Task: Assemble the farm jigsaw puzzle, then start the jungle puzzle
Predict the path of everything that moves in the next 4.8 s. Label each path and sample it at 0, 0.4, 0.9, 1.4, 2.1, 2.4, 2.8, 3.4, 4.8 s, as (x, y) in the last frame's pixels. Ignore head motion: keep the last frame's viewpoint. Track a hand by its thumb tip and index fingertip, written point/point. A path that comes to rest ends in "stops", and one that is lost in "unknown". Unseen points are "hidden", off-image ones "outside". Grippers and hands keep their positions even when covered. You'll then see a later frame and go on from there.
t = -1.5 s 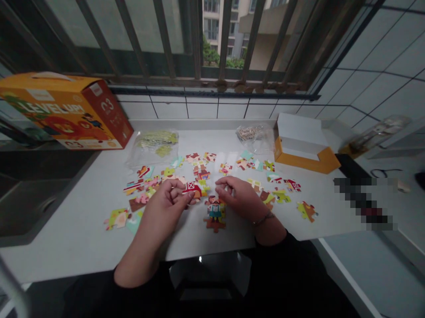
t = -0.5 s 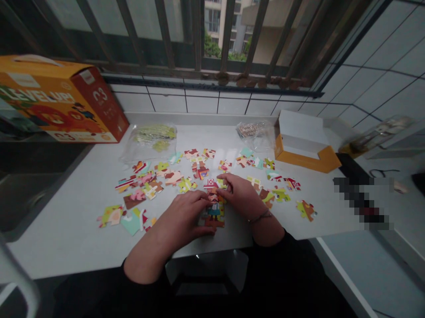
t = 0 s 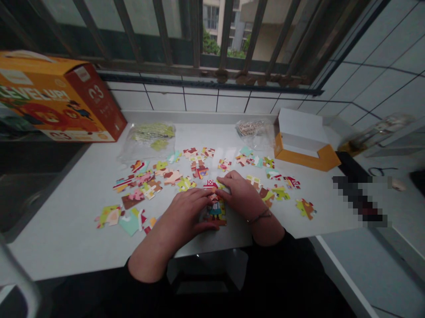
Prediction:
pink and green cow head puzzle piece: (224, 164) (224, 164) (224, 164) (224, 164) (224, 164) (226, 165) (227, 177) (224, 181) (218, 197)
left hand: (216, 227)/(217, 203) (215, 219)/(215, 200) (198, 194)/(191, 210) (207, 201)/(200, 214) (210, 204)/(211, 204) (212, 209)/(217, 200) (208, 207)/(213, 200) (208, 205)/(210, 198) (210, 208)/(217, 200)
right hand: (217, 189)/(216, 182) (243, 167)/(237, 165) (213, 192)/(223, 205) (212, 193)/(221, 204) (225, 178)/(222, 178) (228, 183)/(223, 173) (236, 183)/(235, 180) (229, 187)/(230, 180) (240, 178)/(236, 170)

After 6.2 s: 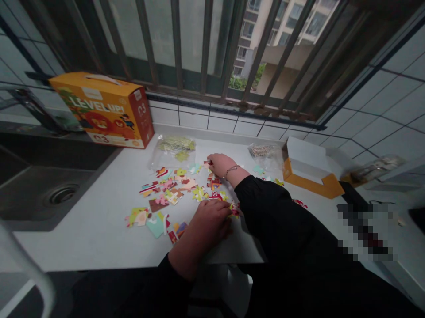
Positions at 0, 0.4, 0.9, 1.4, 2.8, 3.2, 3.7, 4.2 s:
spotted cow body puzzle piece: (209, 164) (214, 163) (248, 209) stops
peach and brown patched puzzle piece: (252, 178) (252, 178) (252, 178) (252, 178) (252, 178) (252, 178) (252, 178) (241, 180)
right hand: (211, 166)/(208, 161) (216, 163)/(216, 163) (243, 209)/(244, 206) (246, 204)/(241, 198) (243, 206)/(243, 204) (239, 206)/(238, 205) (259, 184)/(256, 187) (241, 184)/(244, 176)

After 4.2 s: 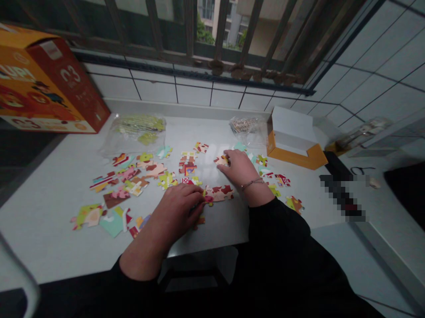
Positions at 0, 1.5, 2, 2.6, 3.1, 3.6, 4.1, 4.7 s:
peach and brown patched puzzle piece: (222, 161) (229, 207) (228, 207) (242, 201) (243, 200) (243, 200) (241, 192) (240, 192)
right hand: (219, 166)/(223, 157) (229, 203)/(227, 200) (229, 206)/(232, 198) (241, 196)/(247, 190) (241, 193)/(247, 188) (241, 194)/(246, 190) (239, 188)/(243, 184) (238, 188)/(242, 184)

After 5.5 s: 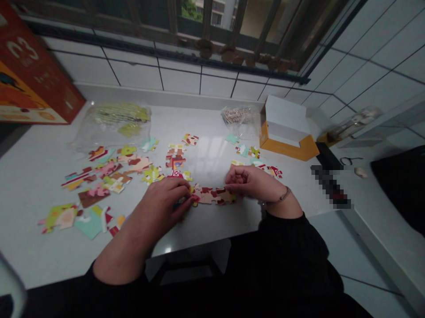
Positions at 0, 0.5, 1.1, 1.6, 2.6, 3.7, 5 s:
peach and brown patched puzzle piece: (226, 195) (215, 200) (216, 202) (216, 202) (218, 204) (222, 189) (227, 188)
left hand: (192, 197)/(190, 202) (194, 202)/(196, 198) (194, 202)/(193, 196) (194, 201)/(193, 195) (183, 199)/(189, 192) stops
right hand: (224, 190)/(231, 185) (219, 191)/(221, 188) (225, 211)/(222, 206) (225, 211)/(225, 200) (227, 214)/(226, 203) (226, 196)/(215, 190) (231, 194)/(227, 182)

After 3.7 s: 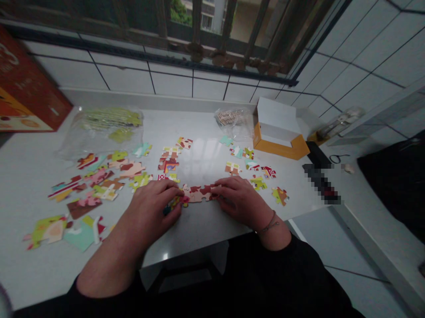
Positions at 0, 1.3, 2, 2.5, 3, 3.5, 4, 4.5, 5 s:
peach and brown patched puzzle piece: (218, 192) (223, 191) (219, 206) (221, 207) (234, 212) (218, 174) (213, 166) (208, 158) (208, 158)
cow tail puzzle piece: (185, 143) (185, 143) (185, 143) (185, 143) (185, 143) (185, 143) (181, 144) (192, 144) (221, 192)
left hand: (179, 203)/(183, 198) (179, 201)/(183, 198) (180, 200)/(182, 197) (180, 199)/(182, 197) (178, 201)/(181, 198) (176, 220)/(183, 209) (175, 226)/(183, 212) (176, 227)/(182, 211) (179, 221)/(182, 211)
right hand: (222, 199)/(211, 194) (227, 196)/(222, 185) (225, 210)/(220, 208) (226, 214)/(223, 209) (235, 221)/(234, 214) (217, 180)/(217, 176) (183, 147)/(183, 142) (189, 146)/(196, 143) (217, 189)/(224, 184)

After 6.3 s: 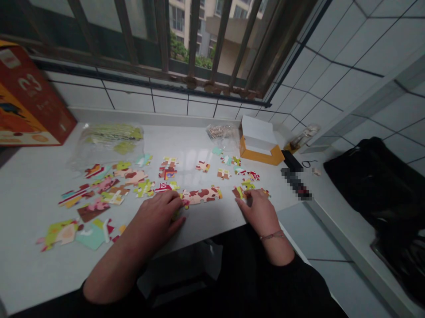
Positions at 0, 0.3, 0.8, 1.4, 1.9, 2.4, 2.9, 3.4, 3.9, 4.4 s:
brown and green puzzle piece: (240, 192) (236, 203) (228, 212) (219, 206) (219, 206) (220, 205) (213, 216) (212, 215) (197, 218) (197, 224)
left hand: (179, 217)/(181, 210) (179, 216)/(181, 210) (179, 216)/(181, 209) (180, 216)/(181, 210) (180, 216)/(181, 210) (180, 217)/(182, 211) (180, 217)/(182, 211) (167, 216)/(182, 206) (164, 214)/(172, 203) (165, 217)/(174, 208)
right hand: (238, 199)/(244, 195) (239, 210)/(237, 200) (231, 221)/(226, 205) (220, 216)/(225, 204) (219, 215)/(225, 204) (221, 212)/(226, 202) (224, 221)/(220, 206) (211, 226)/(214, 209) (210, 230)/(198, 215) (208, 228)/(202, 225)

